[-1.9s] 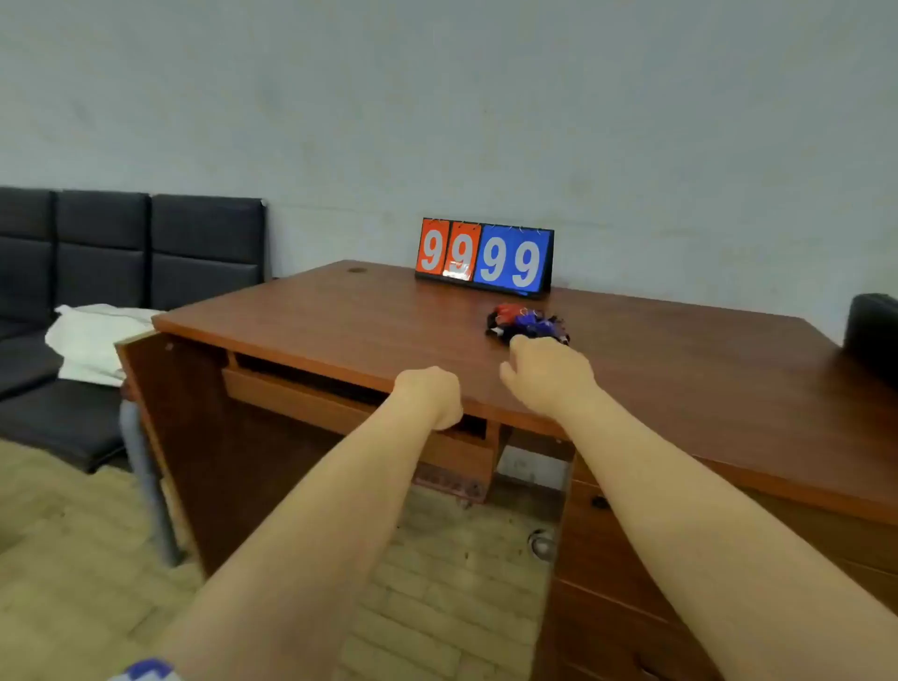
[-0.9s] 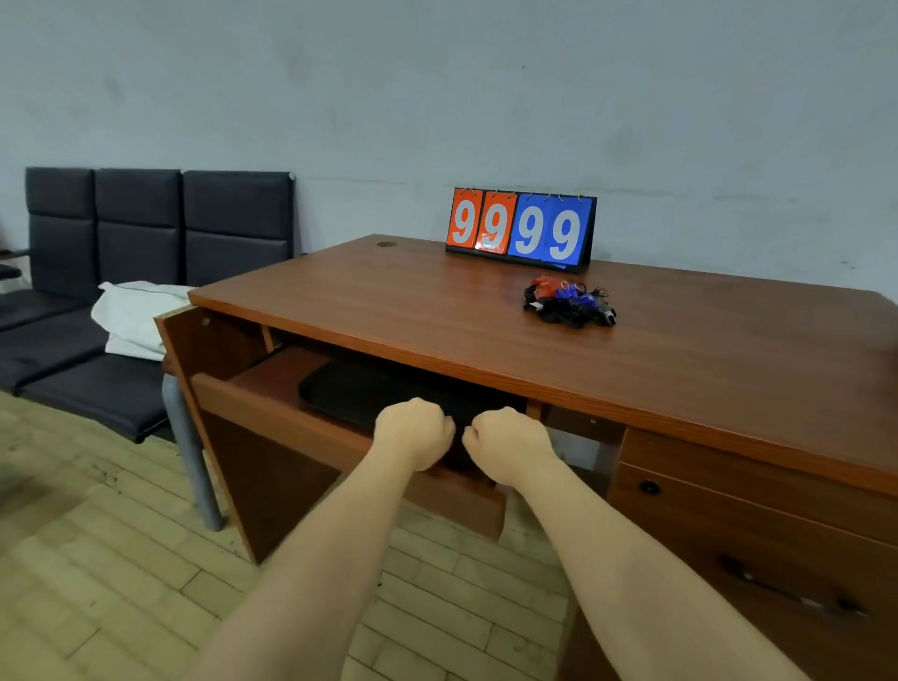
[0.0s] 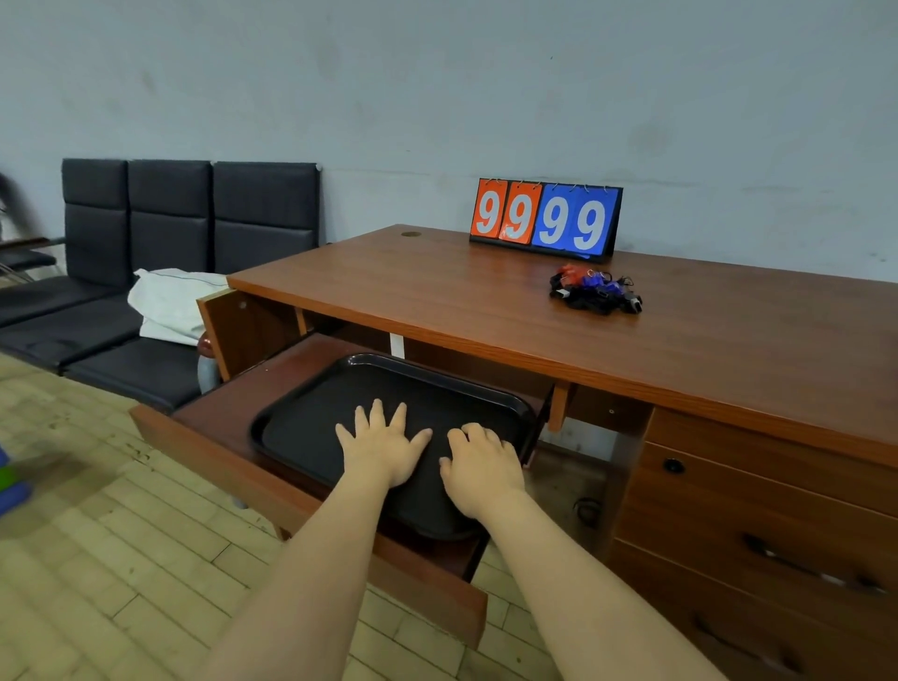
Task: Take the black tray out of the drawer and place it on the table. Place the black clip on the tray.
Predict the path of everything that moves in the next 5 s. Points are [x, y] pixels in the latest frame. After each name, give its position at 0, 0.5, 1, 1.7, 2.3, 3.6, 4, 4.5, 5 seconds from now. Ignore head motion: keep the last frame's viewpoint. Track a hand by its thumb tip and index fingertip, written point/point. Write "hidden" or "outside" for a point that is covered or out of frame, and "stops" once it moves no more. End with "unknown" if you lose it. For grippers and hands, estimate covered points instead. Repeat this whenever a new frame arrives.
black tray: [390, 438] [390, 438] [396, 449] [407, 452] [686, 385] [827, 352] [831, 359] stops
left hand: [426, 426]/[400, 399] [410, 423]/[384, 409] [340, 402]/[293, 389] [306, 364]/[281, 378] [550, 309]/[524, 276] [684, 290]/[670, 291] [632, 298]/[629, 262] [614, 303]/[603, 292] [601, 300]/[591, 278]
right hand: [443, 452]/[451, 430] [479, 473]/[489, 432] [487, 483]/[509, 434] [544, 483]/[562, 435] outside [878, 327]/[896, 323] [655, 291]/[648, 274] [634, 312]/[622, 298] [645, 303]/[637, 287]

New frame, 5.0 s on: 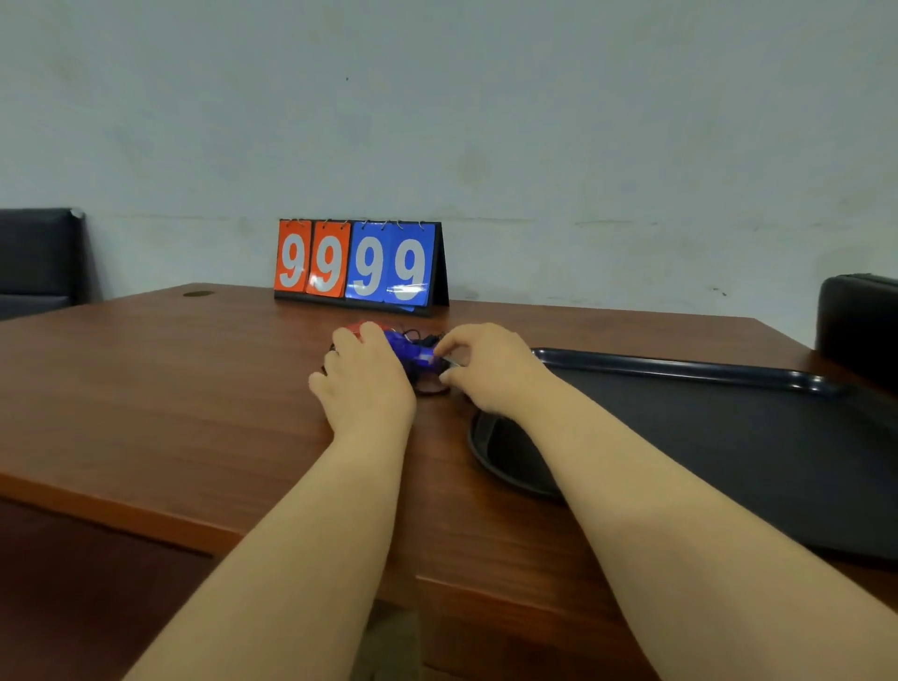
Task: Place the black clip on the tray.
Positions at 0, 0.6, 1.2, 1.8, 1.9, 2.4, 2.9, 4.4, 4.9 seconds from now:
black whistle-shaped clip: [446, 364] [464, 368] [547, 301] [536, 332] [538, 341] [525, 372] stops
black whistle-shaped clip: hidden hidden hidden [504, 314] [504, 316] [499, 319] hidden [530, 306] [526, 309]
left hand: [387, 371]/[369, 338] [399, 346]/[390, 316] [518, 287]/[527, 320] [530, 307]/[536, 293] [528, 311]/[536, 305] [504, 325]/[512, 338] [501, 346]/[500, 358] [508, 271]/[517, 278] [494, 280]/[500, 290]
right hand: [440, 372]/[431, 347] [483, 348]/[477, 352] [540, 321]/[555, 302] [542, 334]/[544, 322] [542, 340]/[543, 331] [527, 368]/[524, 370] [533, 363]/[532, 371] [530, 327]/[540, 304] [543, 299]/[522, 307]

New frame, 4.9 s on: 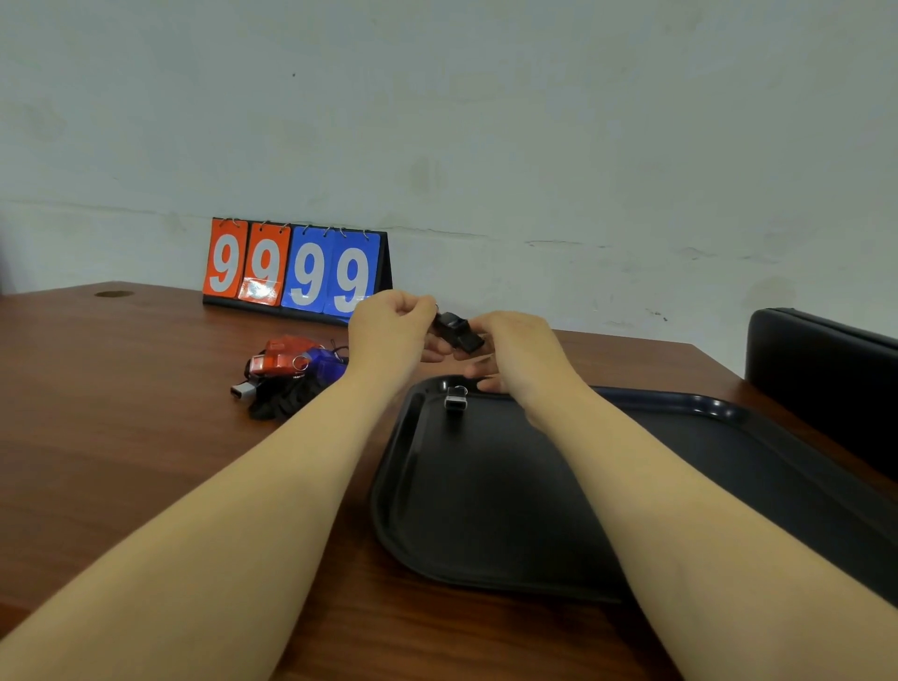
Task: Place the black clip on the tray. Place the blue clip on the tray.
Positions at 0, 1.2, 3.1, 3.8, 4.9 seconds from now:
black whistle-shaped clip: [457, 333] [477, 404] stops
black whistle-shaped clip: [246, 390] [246, 390] [361, 300] [489, 348] [514, 408]
left hand: [427, 299]/[433, 311] [433, 374]/[437, 385] [363, 309]/[348, 305] [389, 362]/[381, 340] [458, 339]/[432, 365]
right hand: [476, 324]/[453, 330] [486, 392]/[488, 410] [435, 326]/[429, 341] [484, 329]/[495, 311] [503, 385]/[516, 396]

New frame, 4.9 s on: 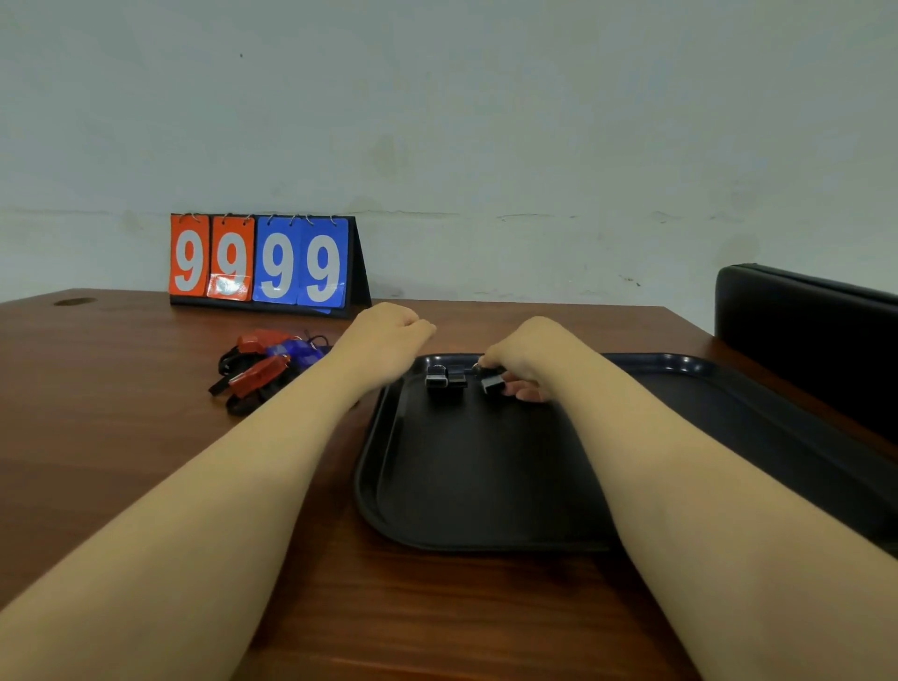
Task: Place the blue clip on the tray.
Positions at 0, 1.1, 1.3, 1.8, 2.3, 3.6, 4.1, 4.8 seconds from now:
black whistle-shaped clip: [491, 381] [474, 375] stops
blue whistle-shaped clip: hidden hidden hidden [431, 293] [441, 301] [498, 378] stops
left hand: [430, 318]/[406, 345] [422, 350]/[415, 379] [423, 349]/[414, 380] [427, 280]/[445, 270] [427, 288]/[431, 272] [424, 356]/[410, 379] [424, 350]/[403, 372] [297, 337]/[282, 331]
right hand: [479, 359]/[493, 369] [475, 366]/[482, 370] [473, 366]/[481, 371] [451, 296]/[432, 298] [437, 320]/[464, 299] [498, 368]/[504, 379] [502, 362]/[508, 376] [321, 365]/[316, 346]

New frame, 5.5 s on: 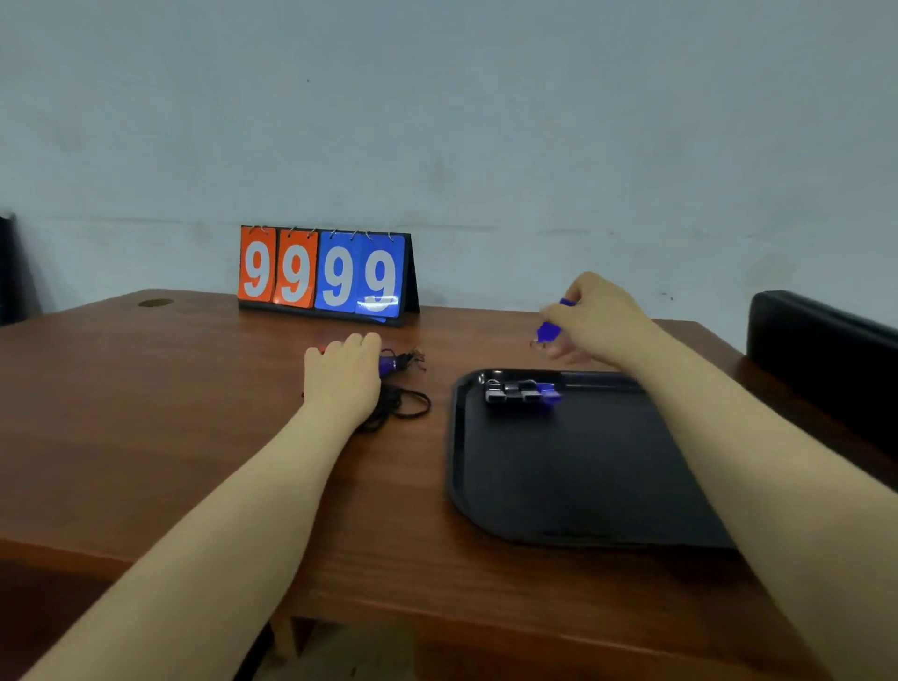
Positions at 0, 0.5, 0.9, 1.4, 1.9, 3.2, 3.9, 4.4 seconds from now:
blue whistle-shaped clip: [551, 327] [622, 382] [613, 383] [595, 387] [570, 393] stops
blue whistle-shaped clip: [386, 365] [533, 309] [545, 352] [529, 346] [520, 345] [525, 329] [548, 340] [551, 332]
left hand: [375, 363]/[376, 344] [517, 308]/[504, 311] [529, 340]/[528, 338] [530, 339]/[527, 329] [521, 342]/[518, 339] [523, 319]/[514, 337] [526, 312]/[527, 314] [513, 302]/[517, 312]
right hand: [548, 311]/[559, 314] [616, 367]/[613, 377] [616, 388]/[608, 390] [599, 390]/[596, 395] [572, 384]/[574, 401] [605, 371]/[596, 384] [545, 349]/[548, 330] [569, 321]/[564, 329]

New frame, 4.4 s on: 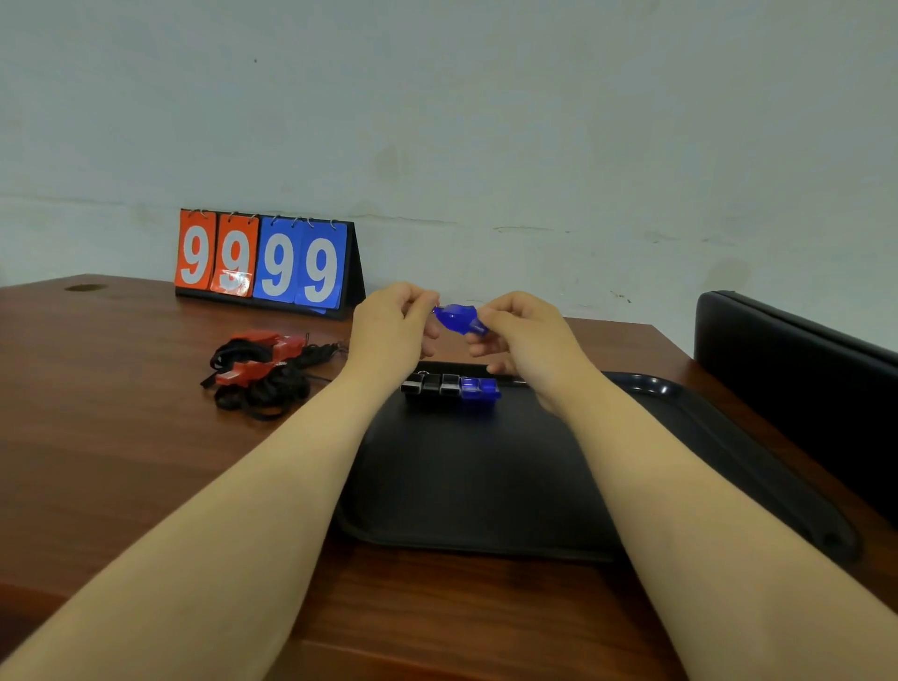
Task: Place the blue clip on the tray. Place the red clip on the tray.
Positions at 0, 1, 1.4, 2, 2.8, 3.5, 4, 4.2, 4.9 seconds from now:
blue whistle-shaped clip: [459, 319] [514, 392] stops
red whistle-shaped clip: [288, 345] [288, 345] [288, 345] [288, 345] [288, 345] [284, 323] [538, 296] [559, 288] [551, 346]
red whistle-shaped clip: [246, 372] [246, 372] [246, 372] [246, 372] [254, 344] [261, 320] hidden hidden hidden
left hand: [428, 287]/[434, 299] [396, 340]/[393, 352] [402, 345]/[397, 359] [402, 344]/[395, 358] [271, 354]/[241, 348] [268, 316]/[260, 306] [348, 279]/[338, 309] [440, 268]/[430, 309] [438, 298]/[420, 335]
right hand: [483, 309]/[477, 317] [518, 379]/[522, 396] [516, 378]/[523, 399] [518, 373]/[520, 384] [308, 336]/[303, 315] [305, 324]/[294, 324] [511, 314]/[523, 292] [536, 294]/[550, 281] [548, 336]/[548, 337]

